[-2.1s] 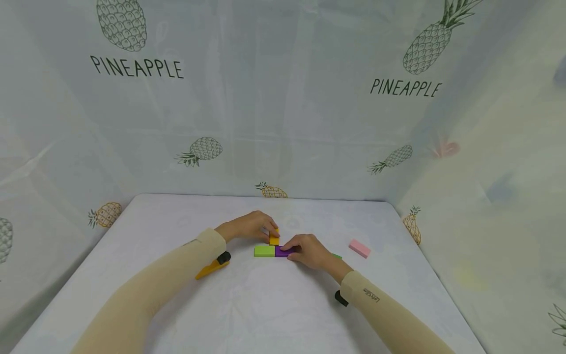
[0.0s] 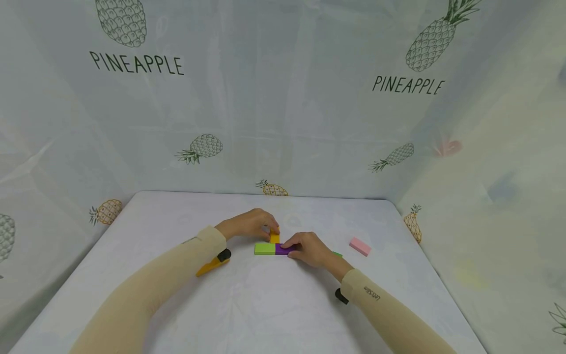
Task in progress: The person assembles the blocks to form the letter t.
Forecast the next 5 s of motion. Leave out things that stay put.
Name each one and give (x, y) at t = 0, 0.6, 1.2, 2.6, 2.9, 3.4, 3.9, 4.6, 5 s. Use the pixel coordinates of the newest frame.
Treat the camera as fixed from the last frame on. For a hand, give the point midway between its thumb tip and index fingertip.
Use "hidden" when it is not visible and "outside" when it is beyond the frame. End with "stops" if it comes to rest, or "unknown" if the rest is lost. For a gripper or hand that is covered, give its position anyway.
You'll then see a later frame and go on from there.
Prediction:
left hand: (276, 240) (273, 236) (265, 232) (220, 250) (214, 262) (208, 274) stops

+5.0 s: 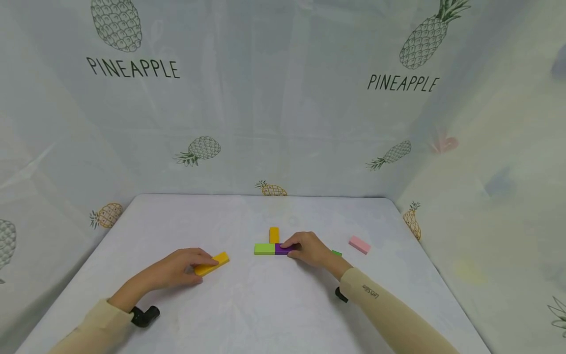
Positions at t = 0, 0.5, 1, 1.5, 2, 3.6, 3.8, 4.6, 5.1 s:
long yellow block: (212, 264) (213, 263) (212, 263) (217, 265) (226, 266) (263, 269) (265, 271) (267, 272) (269, 272)
left hand: (207, 276) (209, 274) (209, 273) (215, 275) (224, 278) (266, 280) (268, 282) (270, 283) (273, 283)

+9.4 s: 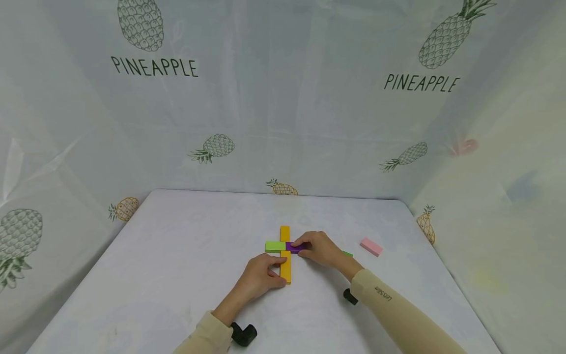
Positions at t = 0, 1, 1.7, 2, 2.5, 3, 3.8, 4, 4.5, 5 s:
right hand: (296, 253) (295, 253) (311, 251) (328, 254) (346, 259) (351, 263) stops

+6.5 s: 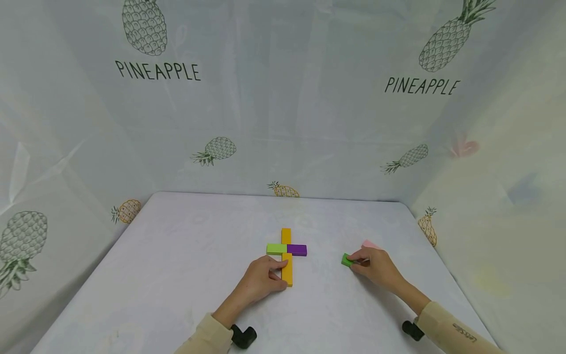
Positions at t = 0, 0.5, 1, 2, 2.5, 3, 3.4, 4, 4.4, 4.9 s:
small green square block: (348, 261) (347, 260) (347, 260) (346, 263) (333, 270) (320, 280) (312, 286) (305, 289) (303, 292) (298, 294)
right hand: (354, 268) (355, 268) (354, 267) (351, 270) (338, 277) (325, 287) (315, 293) (307, 297) (304, 301) (300, 303)

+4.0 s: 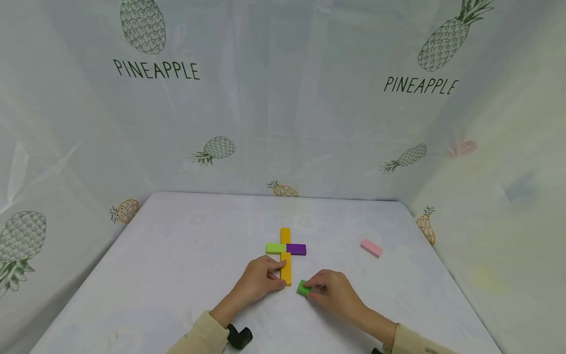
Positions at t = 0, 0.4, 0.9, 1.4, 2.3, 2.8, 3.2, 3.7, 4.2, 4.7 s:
small green square block: (304, 288) (303, 291) (298, 293) (296, 294) stops
right hand: (307, 296) (304, 300) (300, 302) (299, 304) (298, 306) (299, 307) (297, 307) (298, 306) (298, 306) (307, 297)

